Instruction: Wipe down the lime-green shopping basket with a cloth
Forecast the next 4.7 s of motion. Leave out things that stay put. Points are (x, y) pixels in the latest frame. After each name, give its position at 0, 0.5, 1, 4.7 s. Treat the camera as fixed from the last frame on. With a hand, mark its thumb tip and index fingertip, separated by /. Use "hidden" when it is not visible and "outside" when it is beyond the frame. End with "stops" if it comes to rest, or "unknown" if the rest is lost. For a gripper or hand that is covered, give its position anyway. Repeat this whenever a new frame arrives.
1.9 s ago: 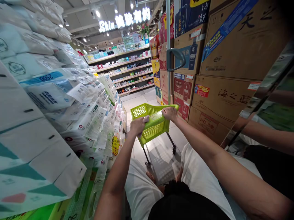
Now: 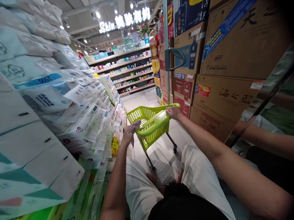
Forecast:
pale lilac cloth: (135, 127) (139, 133) (145, 139) (142, 137)
right hand: (166, 111)/(168, 115) (166, 111)/(164, 113) (158, 115)/(160, 118) (158, 122)/(160, 125)

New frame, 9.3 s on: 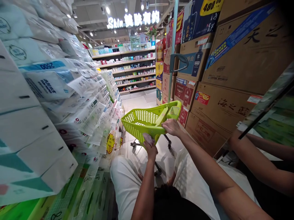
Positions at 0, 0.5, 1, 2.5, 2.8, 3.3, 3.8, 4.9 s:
pale lilac cloth: hidden (142, 127) (150, 129) (149, 128) (149, 127) (146, 130) (145, 132) (126, 138)
right hand: (162, 126)/(165, 131) (163, 126)/(166, 131) (168, 120)/(169, 122) (166, 117)/(171, 121) (163, 119)/(166, 122) (167, 118)/(169, 120) (165, 124)/(165, 123) (148, 133)/(146, 130)

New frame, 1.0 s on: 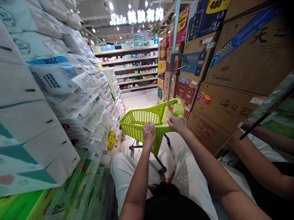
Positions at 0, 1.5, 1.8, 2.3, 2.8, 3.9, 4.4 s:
pale lilac cloth: (151, 128) (150, 126) (150, 126) (147, 128) (146, 130) (126, 135) (123, 138)
left hand: (152, 136)/(150, 125) (148, 134)/(148, 124) (149, 133)/(147, 124) (146, 136)/(145, 126) (145, 139)/(144, 128) (130, 142)/(125, 133) (126, 143)/(122, 137)
right hand: (169, 119)/(170, 121) (167, 116)/(172, 120) (164, 118)/(167, 121) (168, 117)/(170, 119) (166, 122)/(166, 122) (149, 131)/(147, 128) (153, 129)/(152, 127)

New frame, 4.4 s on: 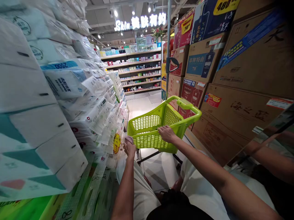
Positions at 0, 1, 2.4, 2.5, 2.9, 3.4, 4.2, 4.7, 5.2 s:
pale lilac cloth: (129, 141) (151, 133) (165, 132) (170, 130) (160, 132) (158, 133) (140, 136) (143, 134) (157, 131)
left hand: (131, 145)/(127, 139) (154, 140)/(150, 130) (164, 138)/(165, 129) (169, 137)/(169, 127) (161, 139)/(161, 129) (157, 140)/(157, 130) (138, 141)/(138, 133) (145, 139)/(143, 132) (158, 136)/(157, 129)
right hand: (160, 132)/(158, 130) (179, 121)/(177, 120) (183, 119)/(182, 121) (182, 119)/(181, 121) (182, 119)/(181, 121) (174, 125)/(172, 124) (169, 124)/(168, 124) (171, 123)/(170, 124) (180, 119)/(177, 120)

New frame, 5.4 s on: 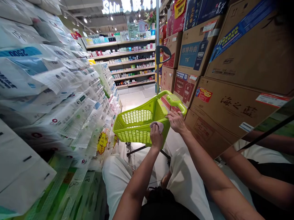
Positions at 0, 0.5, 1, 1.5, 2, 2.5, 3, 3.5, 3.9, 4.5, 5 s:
pale lilac cloth: (158, 126) (157, 137) (159, 137) (155, 133) (143, 133) (139, 139) (131, 140) (132, 139) (127, 144) (125, 140) (120, 139)
left hand: (158, 133)/(159, 125) (156, 141)/(157, 134) (159, 140)/(161, 135) (153, 139)/(156, 131) (142, 139)/(145, 133) (135, 144)/(138, 137) (132, 144)/(131, 138) (128, 135)/(130, 136) (130, 145)/(124, 148) (128, 137)/(122, 139) (124, 137)/(117, 137)
right hand: (169, 117)/(164, 119) (168, 120)/(164, 120) (168, 120)/(164, 121) (168, 120)/(165, 121) (159, 121)/(159, 123) (156, 124)/(157, 126) stops

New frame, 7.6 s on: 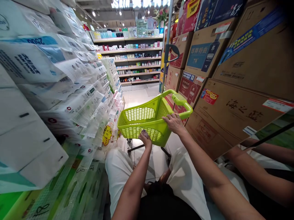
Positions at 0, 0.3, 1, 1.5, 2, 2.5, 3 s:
pale lilac cloth: (144, 134) (146, 128) (151, 128) (158, 124) (166, 122) (167, 113) (167, 130)
left hand: (147, 135)/(145, 132) (150, 131)/(149, 127) (155, 130)/(155, 128) (160, 128)/(161, 127) (168, 126)/(170, 124) (169, 118)/(171, 111) (168, 133)/(172, 131)
right hand: (168, 121)/(163, 118) (167, 119)/(162, 117) (168, 120)/(161, 117) (173, 115)/(172, 116) (178, 109)/(177, 114) unknown

